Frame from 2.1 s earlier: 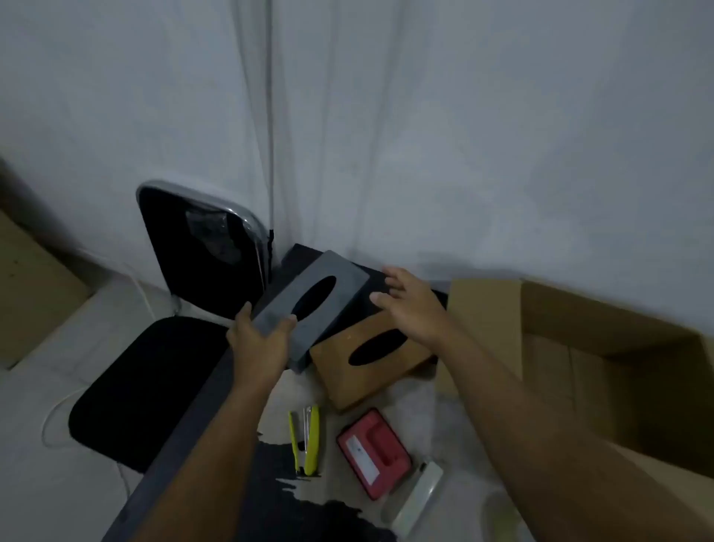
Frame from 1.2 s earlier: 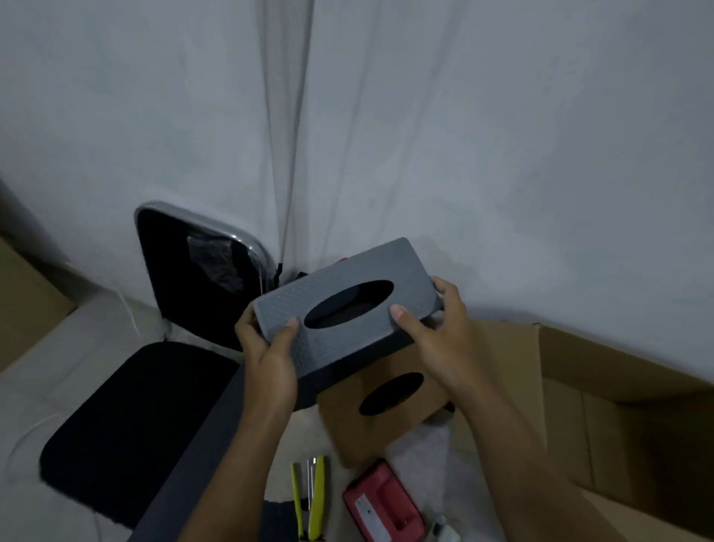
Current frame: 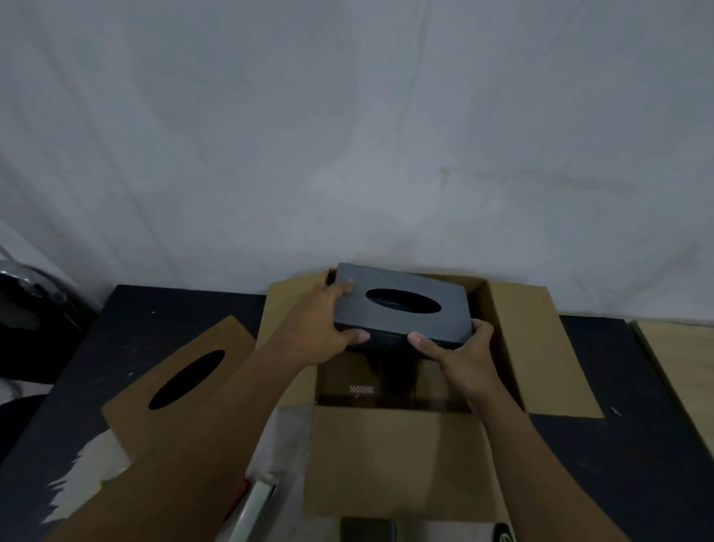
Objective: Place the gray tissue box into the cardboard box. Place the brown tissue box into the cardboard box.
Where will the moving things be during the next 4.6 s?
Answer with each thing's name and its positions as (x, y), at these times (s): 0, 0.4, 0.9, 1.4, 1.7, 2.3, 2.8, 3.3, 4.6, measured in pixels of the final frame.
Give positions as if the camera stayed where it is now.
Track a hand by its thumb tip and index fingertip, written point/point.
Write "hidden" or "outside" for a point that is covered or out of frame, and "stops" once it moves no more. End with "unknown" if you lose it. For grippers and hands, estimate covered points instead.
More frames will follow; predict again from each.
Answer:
gray tissue box: (402, 307) (387, 322) stops
brown tissue box: (184, 386) (184, 386) (184, 386) (184, 386) (189, 385) (149, 355) (220, 290) (401, 350) (388, 379)
left hand: (368, 333)/(350, 281) (359, 345)/(351, 326) (357, 338)/(351, 308) (237, 368)/(207, 328) (174, 440)/(131, 364) (113, 407)/(58, 365) (148, 340)/(102, 268) (355, 357)/(339, 308) (351, 391)/(350, 332)
right hand: (414, 338)/(463, 312) (399, 348)/(438, 323) (399, 344)/(437, 324) (311, 351)/(306, 321) (214, 361)/(224, 328) (185, 359)/(199, 345) (280, 320)/(313, 287) (447, 363)/(482, 346) (414, 395)/(452, 371)

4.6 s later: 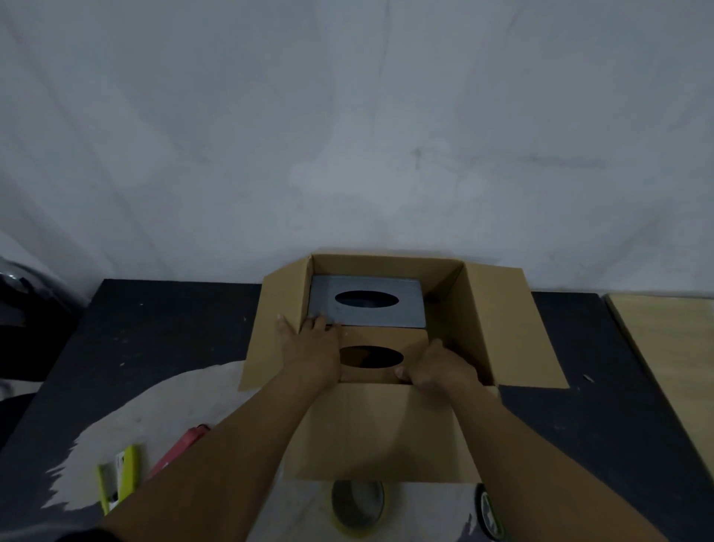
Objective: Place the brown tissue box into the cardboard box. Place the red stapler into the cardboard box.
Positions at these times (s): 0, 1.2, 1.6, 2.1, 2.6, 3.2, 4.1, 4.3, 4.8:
red hole-punch-style stapler: (182, 449) (182, 449) (183, 468) (167, 446) (361, 382) (462, 332) (435, 302) stops
left hand: (338, 369)/(336, 314) (115, 528)/(101, 496) (123, 516)/(122, 482) (133, 469)/(134, 442) (308, 382)/(315, 353) (411, 363)/(402, 304) (412, 370)/(401, 309) (392, 352)/(395, 308) (399, 355)/(387, 308)
right hand: (398, 368)/(434, 346) (216, 532)/(193, 486) (167, 517)/(197, 456) (129, 478)/(162, 457) (350, 399)/(357, 392) (457, 335)/(460, 336) (438, 306)/(440, 296) (440, 304)/(443, 292) (430, 317)/(435, 302)

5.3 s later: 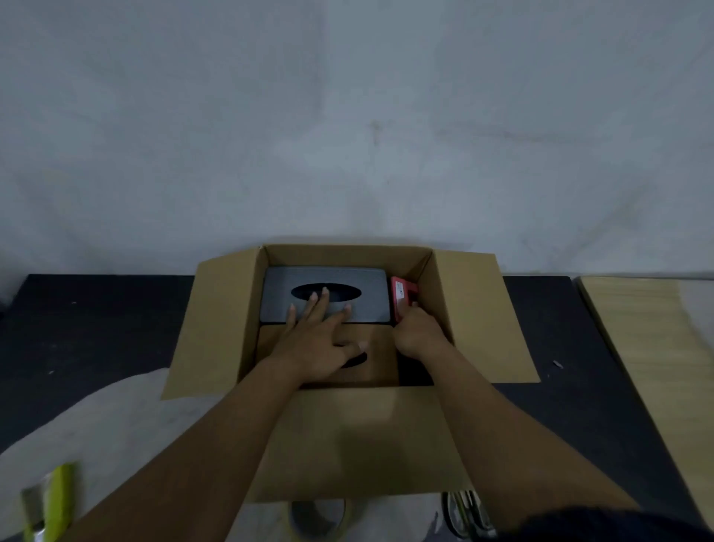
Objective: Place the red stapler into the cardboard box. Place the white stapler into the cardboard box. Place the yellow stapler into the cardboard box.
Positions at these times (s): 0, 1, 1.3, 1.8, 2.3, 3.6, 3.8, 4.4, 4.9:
white stapler: hidden (180, 531) (161, 517) (235, 457) (421, 351) (402, 348) (413, 359) stops
left hand: (367, 341)/(350, 303) outside/(65, 523) outside/(55, 532) (175, 450)/(180, 441) (362, 382)/(366, 355) (367, 364)/(357, 359) (368, 366)/(365, 357) (125, 468)/(95, 434) (63, 526)/(37, 492)
right hand: (398, 327)/(405, 294) (204, 527)/(175, 505) (154, 537)/(174, 512) (233, 452)/(227, 458) (425, 352)/(430, 341) (403, 365)/(405, 348) (390, 383)/(388, 375) (224, 471)/(198, 420) (229, 473)/(200, 429)

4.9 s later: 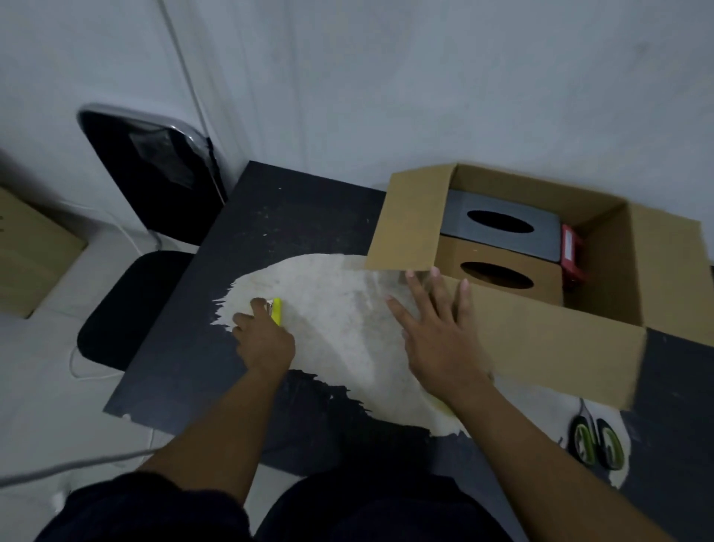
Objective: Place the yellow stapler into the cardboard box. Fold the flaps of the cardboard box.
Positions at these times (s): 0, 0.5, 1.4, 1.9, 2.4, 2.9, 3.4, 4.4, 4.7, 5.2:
yellow stapler: (272, 315) (388, 267) (590, 282) (589, 293) (588, 303) (588, 303) (588, 303) hidden hidden hidden
left hand: (278, 337)/(264, 309) (380, 264)/(390, 250) (611, 288)/(592, 253) (583, 292)/(577, 270) (586, 285)/(590, 284) (493, 270)/(490, 255) (456, 256)/(370, 248) (420, 309)/(465, 264) (443, 300)/(463, 264) (522, 277)/(508, 218)
right hand: (411, 334)/(396, 294) (462, 310)/(464, 277) (633, 310)/(661, 285) (642, 309)/(658, 286) (646, 310)/(659, 290) (645, 311)/(663, 300) (650, 322)/outside (627, 391)/(613, 310) (644, 372)/(631, 319) (616, 283)/(671, 253)

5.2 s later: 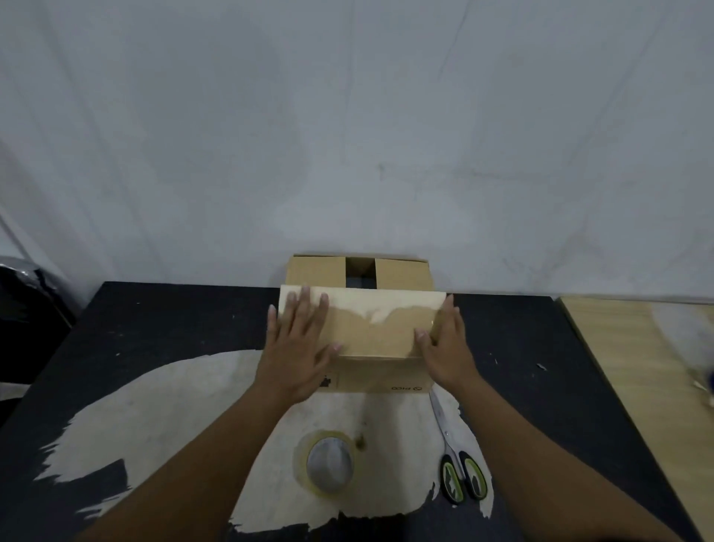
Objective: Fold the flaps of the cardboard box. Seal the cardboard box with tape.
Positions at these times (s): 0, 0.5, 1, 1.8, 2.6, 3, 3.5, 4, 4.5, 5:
cardboard box: (360, 324) (353, 341) (350, 350) (359, 360) (358, 370) (355, 369) (339, 358) (316, 348) stops
roll of clear packing tape: (328, 464) (328, 464) (328, 464) (328, 464) (328, 464) (328, 464) (328, 464) (328, 464) (328, 464) (317, 481)
left hand: (339, 341)/(320, 294) (310, 372)/(311, 329) (306, 373)/(307, 333) (295, 384)/(308, 345) (305, 387)/(305, 335) (326, 426)/(344, 326) (329, 424)/(324, 325) (304, 410)/(290, 329) (295, 406)/(282, 322) (248, 423)/(258, 365)
right hand: (417, 328)/(447, 296) (394, 375)/(417, 360) (414, 287)/(415, 308) (437, 329)/(440, 328) (410, 359)/(423, 336) (391, 367)/(420, 344) (371, 355)/(398, 322) (348, 332)/(361, 300) (325, 360)/(351, 324) (327, 523)/(319, 498)

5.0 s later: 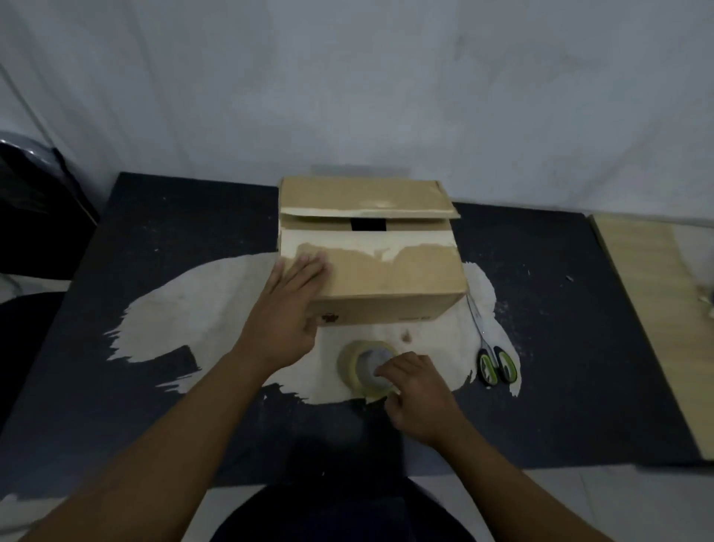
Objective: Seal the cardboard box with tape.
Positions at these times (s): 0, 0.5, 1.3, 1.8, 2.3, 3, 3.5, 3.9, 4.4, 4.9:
roll of clear packing tape: (371, 368) (360, 362) (391, 309) (368, 282) (361, 267) (358, 271) (364, 259) (365, 250) (356, 197) (372, 210)
left hand: (318, 315)/(326, 261) (306, 349)/(316, 324) (375, 319)/(365, 293) (350, 287)/(345, 277) (342, 269)/(342, 270) (339, 267)/(338, 269) (317, 248)/(321, 254) (324, 243)/(311, 244) (300, 187)/(290, 196) (262, 207)/(256, 213)
right hand: (393, 398)/(381, 379) (371, 371)/(362, 365) (396, 317)/(382, 303) (368, 302)/(356, 284) (360, 288)/(350, 267) (359, 281)/(350, 267) (352, 268)/(357, 250) (351, 253)/(354, 249) (340, 180)/(368, 195) (348, 185)/(386, 196)

